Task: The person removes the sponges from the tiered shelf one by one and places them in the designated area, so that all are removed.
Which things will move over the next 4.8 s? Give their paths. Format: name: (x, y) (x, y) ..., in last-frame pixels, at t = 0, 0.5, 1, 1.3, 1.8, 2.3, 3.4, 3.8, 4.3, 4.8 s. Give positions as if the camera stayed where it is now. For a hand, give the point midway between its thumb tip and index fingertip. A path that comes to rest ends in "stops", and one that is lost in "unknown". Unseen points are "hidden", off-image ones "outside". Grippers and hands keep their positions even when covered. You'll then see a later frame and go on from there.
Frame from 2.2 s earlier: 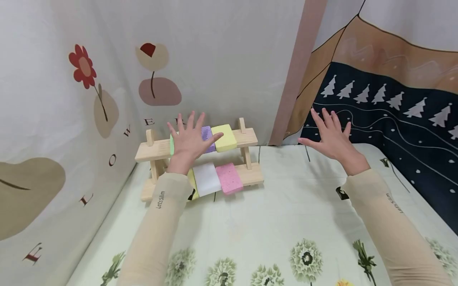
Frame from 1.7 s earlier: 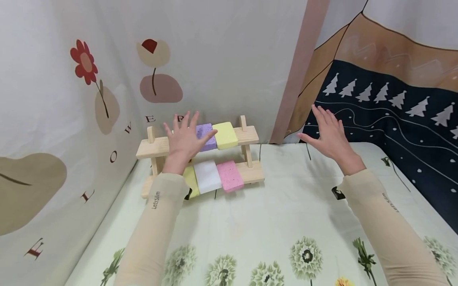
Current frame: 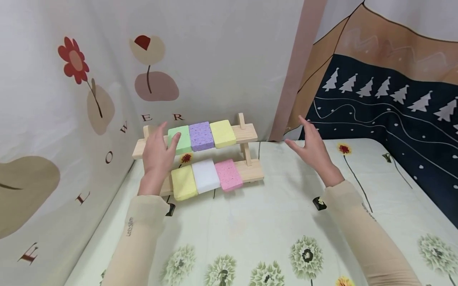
left hand: (166, 126) (157, 133) (149, 144) (146, 151) (139, 159) (142, 166) (143, 170) stops
right hand: (287, 128) (285, 132) (281, 136) (277, 136) (269, 138) (261, 139) (242, 139) (235, 139) (229, 138) (227, 138)

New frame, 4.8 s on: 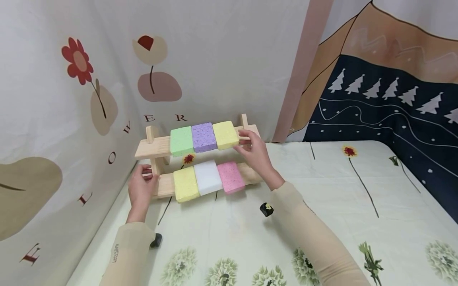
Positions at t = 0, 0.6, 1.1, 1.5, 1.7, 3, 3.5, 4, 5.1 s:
yellow sponge: (225, 135) (225, 135) (225, 136) (228, 134) (229, 133) (241, 125) (250, 123) (259, 123) (276, 130)
right hand: (230, 139) (228, 141) (229, 141) (231, 139) (232, 139) (246, 131) (255, 129) (263, 129) (280, 137)

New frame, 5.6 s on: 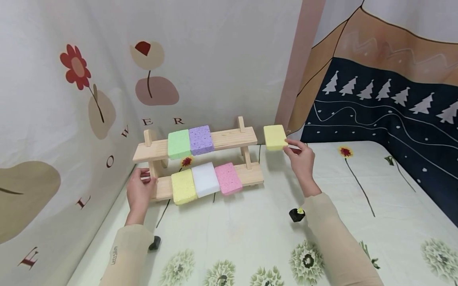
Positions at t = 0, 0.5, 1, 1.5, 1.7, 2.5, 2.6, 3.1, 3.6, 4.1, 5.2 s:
yellow sponge: (276, 137) (276, 142) (277, 146) (277, 149) (277, 151) (277, 156) (277, 156) (278, 157) stops
right hand: (280, 143) (281, 147) (282, 150) (282, 154) (282, 155) (282, 159) stops

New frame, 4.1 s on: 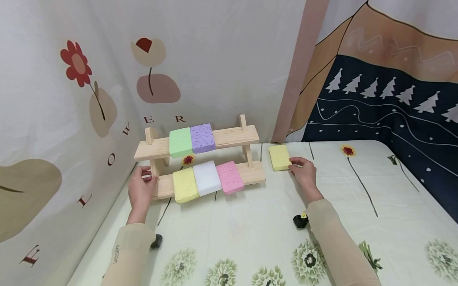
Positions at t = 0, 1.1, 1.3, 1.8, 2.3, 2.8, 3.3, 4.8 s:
right hand: (285, 163) (287, 160) (287, 159) (285, 157) (281, 153) (277, 150) (271, 149) (246, 147)

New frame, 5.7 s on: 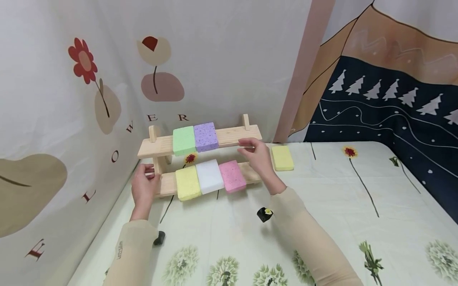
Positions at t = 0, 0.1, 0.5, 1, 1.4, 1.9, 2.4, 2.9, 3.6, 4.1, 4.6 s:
purple sponge: (206, 137) (206, 137) (206, 137) (206, 137) (206, 137) (206, 137) (207, 137) (209, 136) (218, 132) (227, 129) (238, 125)
right hand: (233, 145) (231, 144) (224, 140) (216, 139) (210, 139) (208, 139) (210, 139) (214, 139) (224, 135) (232, 132) (244, 129)

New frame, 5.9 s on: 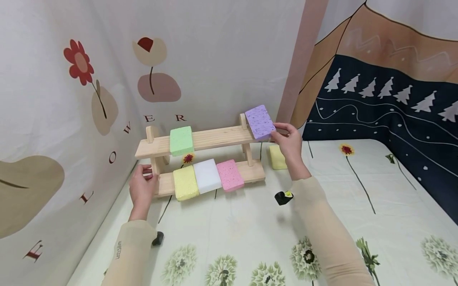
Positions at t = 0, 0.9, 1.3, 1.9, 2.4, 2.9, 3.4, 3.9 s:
purple sponge: (260, 122) (278, 128) (285, 132) (291, 137) (295, 142) (298, 146) (298, 149) (299, 152)
right hand: (267, 128) (285, 134) (291, 139) (297, 145) (302, 149) (305, 153) (306, 156) (306, 158)

